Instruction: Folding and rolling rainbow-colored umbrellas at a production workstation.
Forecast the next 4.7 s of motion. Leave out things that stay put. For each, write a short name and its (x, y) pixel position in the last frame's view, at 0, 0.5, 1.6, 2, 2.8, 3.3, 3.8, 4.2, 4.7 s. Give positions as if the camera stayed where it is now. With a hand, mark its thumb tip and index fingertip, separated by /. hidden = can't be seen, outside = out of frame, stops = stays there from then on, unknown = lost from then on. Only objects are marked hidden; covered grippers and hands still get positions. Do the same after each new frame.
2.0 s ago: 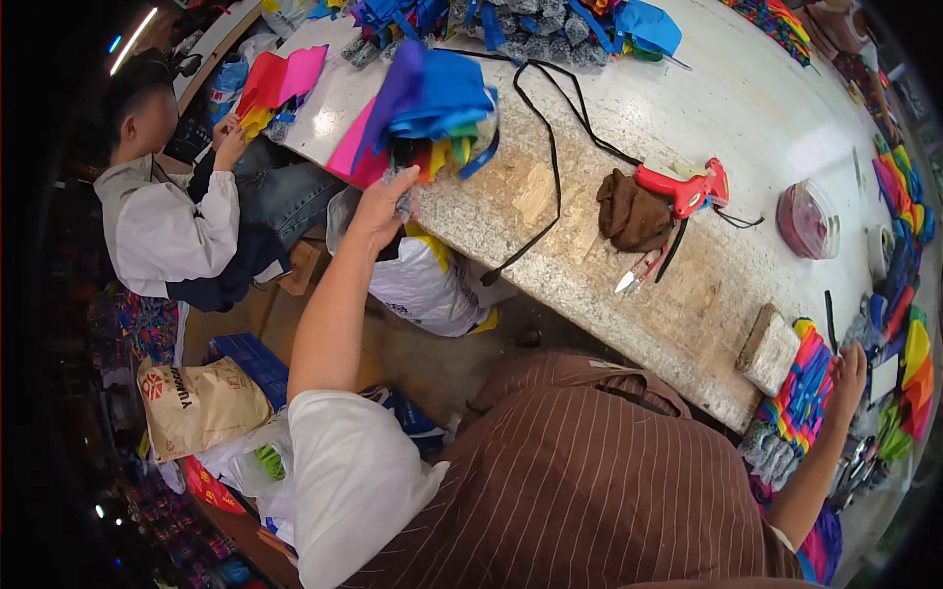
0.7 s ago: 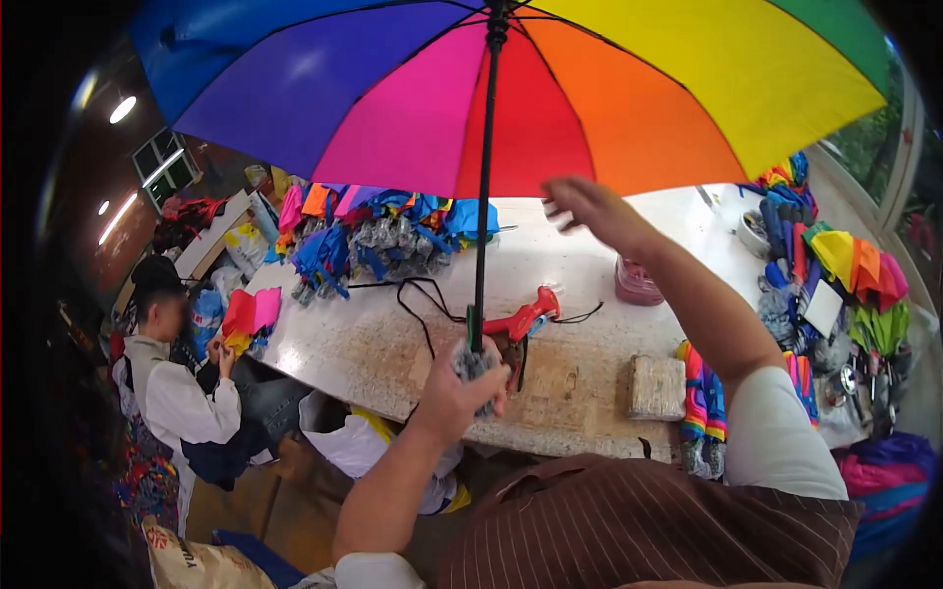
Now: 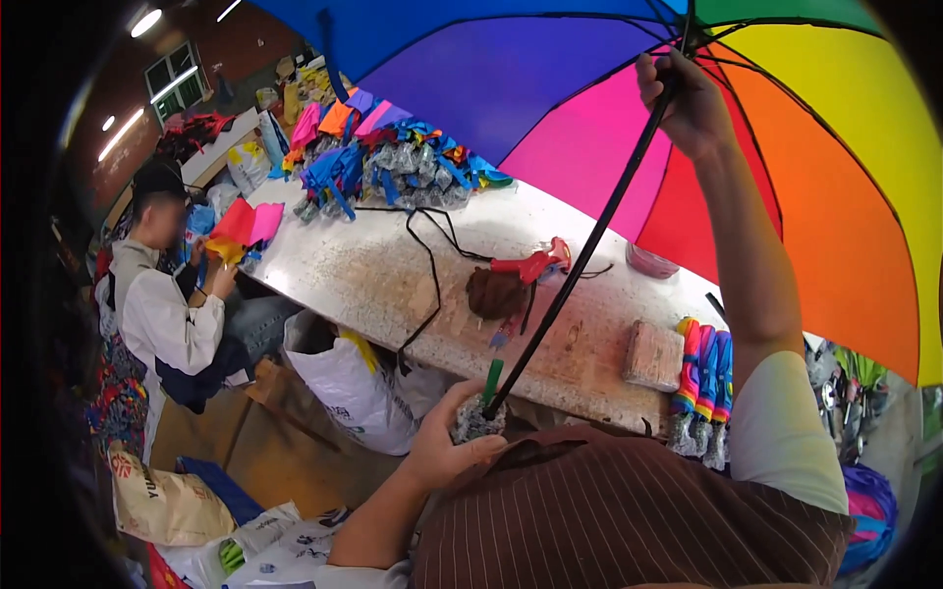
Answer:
rainbow folding umbrella: (670, 125) (574, 223) (440, 337) (455, 328) (537, 342) (602, 343) (611, 356) (596, 348) (595, 363)
left hand: (502, 441)/(491, 387) (507, 294)/(491, 276) (431, 365)/(405, 332) (431, 340)/(422, 312) (531, 301)/(520, 265) (547, 366)/(537, 333) (591, 392)/(563, 373) (603, 406)/(584, 370) (537, 376)/(542, 376)
right hand: (677, 53)/(665, 64) (529, 285)/(501, 300) (483, 388)/(486, 412) (584, 324)/(534, 334) (541, 372)/(511, 385) (589, 376)/(582, 338) (623, 372)/(614, 351) (613, 367)/(611, 339) (609, 362)/(604, 343)

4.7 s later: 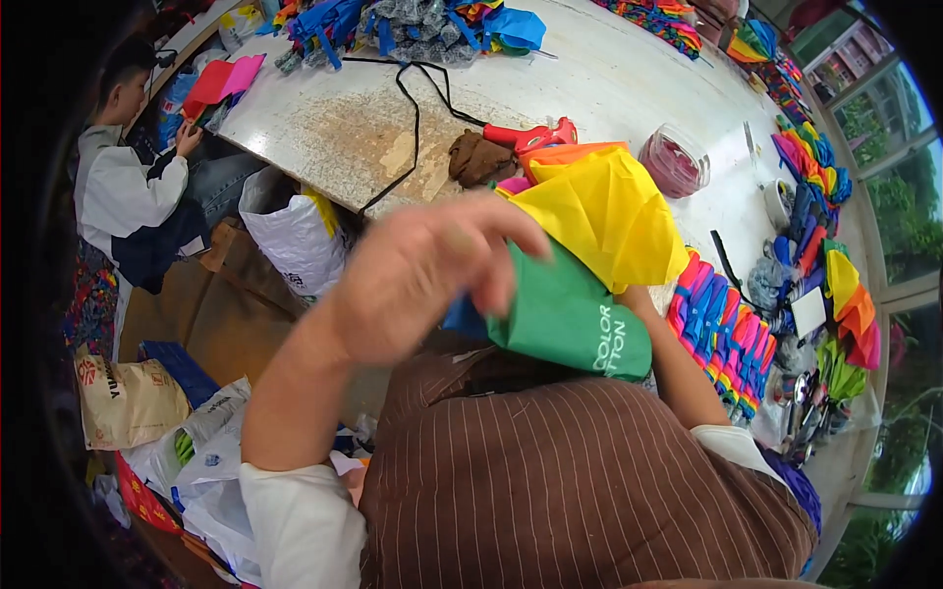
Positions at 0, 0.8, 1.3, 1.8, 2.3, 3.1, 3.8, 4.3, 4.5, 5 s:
rainbow folding umbrella: (578, 265) (573, 268) (571, 259) (577, 265) (645, 231) (633, 239) (593, 228) (580, 220) (583, 226) (609, 251)
left hand: (517, 273)/(521, 272) (435, 72)/(473, 121) (460, 108)/(469, 126) (464, 154)/(471, 173) (422, 63)/(454, 53) (550, 193)/(542, 183) (550, 181)/(523, 188) (444, 157)/(439, 152) (412, 157)/(410, 155) (491, 188)/(489, 202)
right hand: (594, 268)/(592, 246) (599, 271)/(602, 242) (625, 257)/(634, 241) (640, 245)/(645, 237) (667, 196)/(696, 153) (603, 328)/(617, 290) (590, 298)/(587, 268) (596, 309)/(593, 275) (614, 300)/(604, 280) (634, 289)/(634, 255)

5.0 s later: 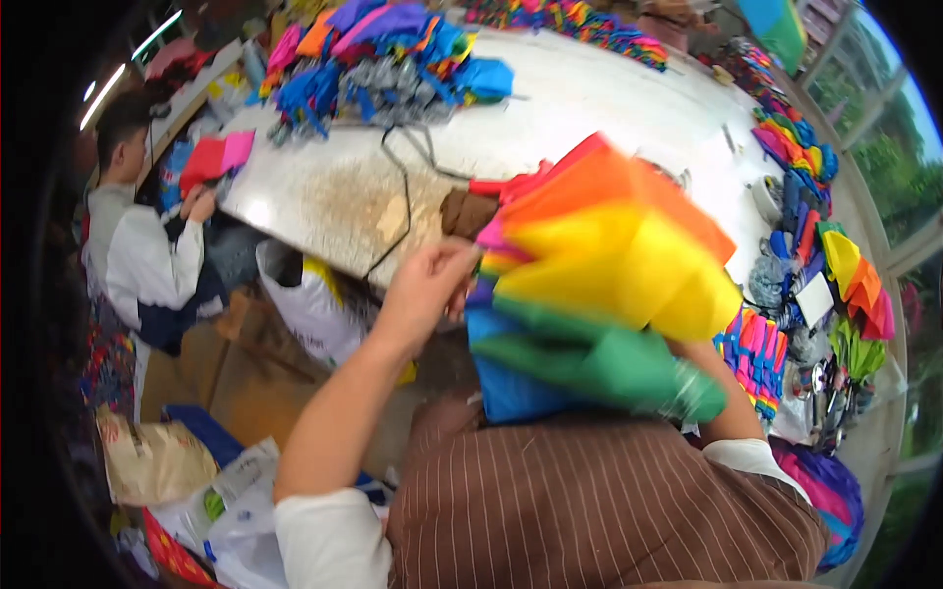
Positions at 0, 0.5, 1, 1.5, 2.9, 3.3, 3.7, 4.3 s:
rainbow folding umbrella: (597, 287) (627, 323) (580, 325) (438, 282) (523, 365) (538, 394) (534, 395) (542, 391)
left hand: (470, 253)/(472, 265) (506, 341)/(506, 318) (505, 343)/(519, 301) (412, 281)/(425, 250) (488, 420)/(499, 381) (501, 471)/(520, 448) stops
right hand: (627, 319)/(621, 287) (625, 365)/(598, 312) (596, 360)/(588, 343) (501, 357)/(481, 315) (606, 391)/(622, 365) (604, 420)/(603, 403) (576, 419)/(569, 415) (616, 415)/(620, 392)

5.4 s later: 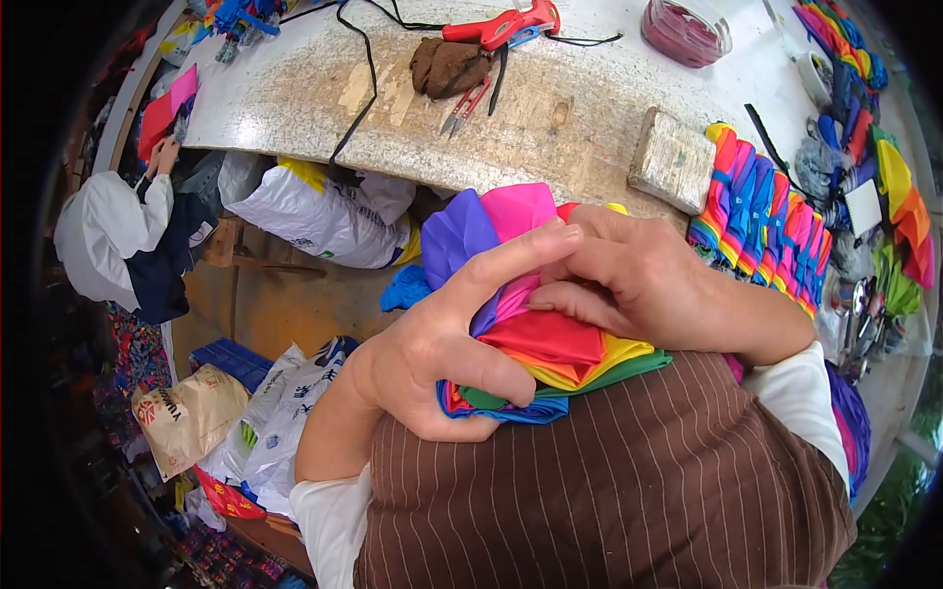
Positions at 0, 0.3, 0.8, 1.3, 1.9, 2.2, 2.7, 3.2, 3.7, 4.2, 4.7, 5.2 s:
rainbow folding umbrella: (523, 317) (526, 319) (541, 320) (541, 319) (540, 317) (512, 272) outside (260, 169) (318, 89) (551, 280) (440, 140) (422, 323)
left hand: (497, 416)/(513, 404) (503, 420)/(518, 406) (505, 428)/(531, 412) unknown
right hand: (549, 303)/(549, 280) (541, 316)/(538, 290) (605, 298)/(592, 281) (635, 318)/(628, 294) (584, 340)/(588, 312) (552, 281)/(549, 249) (501, 136)/(509, 71) (509, 271)/(521, 278) (426, 225)/(354, 131) (612, 405)/(444, 361) (501, 232)/(443, 149) (477, 369)/(359, 294)

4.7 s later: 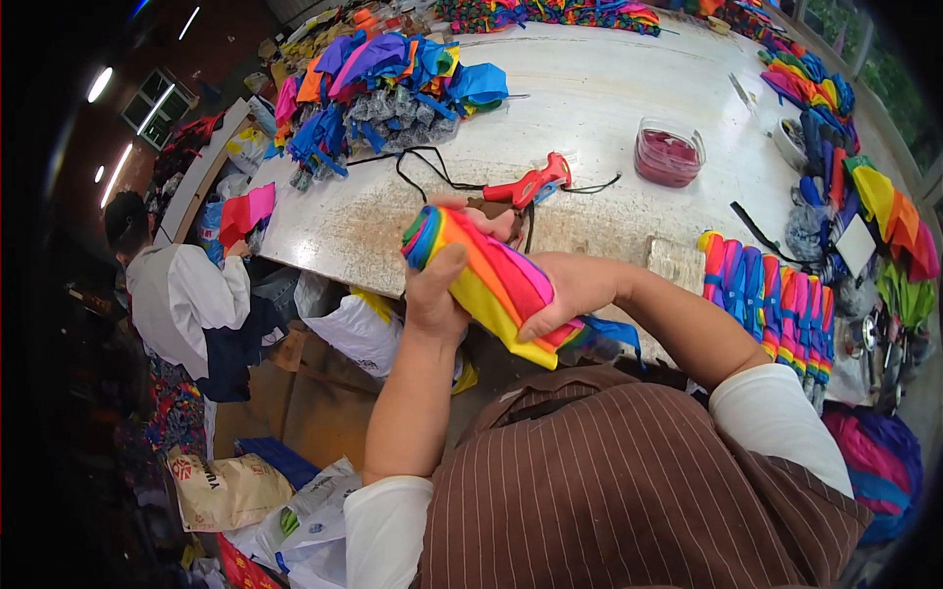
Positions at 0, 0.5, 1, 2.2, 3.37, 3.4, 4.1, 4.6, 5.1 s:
rainbow folding umbrella: (494, 287) (455, 363) (512, 240) (524, 253) (543, 262) (554, 259) (836, 304) (829, 323) (774, 240)
left hand: (464, 245)/(452, 194) (433, 299)/(395, 191) (474, 177)/(438, 144) (426, 204)/(466, 198) (515, 226)/(516, 223) (520, 229)/(521, 224) (619, 196)/(626, 204) (473, 208)/(481, 213) (450, 143)/(444, 142)
right hand: (530, 340)/(495, 291) (514, 398)/(452, 364) (534, 317)/(526, 267) (490, 363)/(506, 366) (557, 313)/(554, 282) (554, 325)/(551, 291) (818, 338)/(840, 327) (825, 354)/(843, 339) (773, 273)/(781, 241)

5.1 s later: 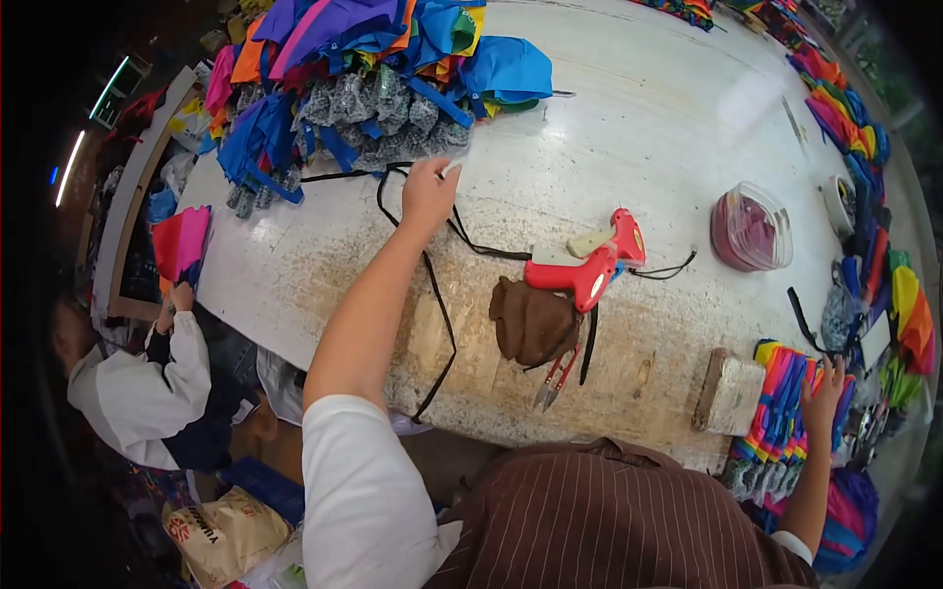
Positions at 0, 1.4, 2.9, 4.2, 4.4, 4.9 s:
rainbow folding umbrella: (494, 81) (664, 179) hidden (495, 201) (437, 211) (661, 168)
left hand: (457, 169)/(445, 161) (739, 413)/(726, 401) outside outside/(451, 528) (460, 579)/(430, 522) (503, 561)/(450, 524)
right hand: (811, 384)/(829, 357) (833, 282)/(801, 234) unknown

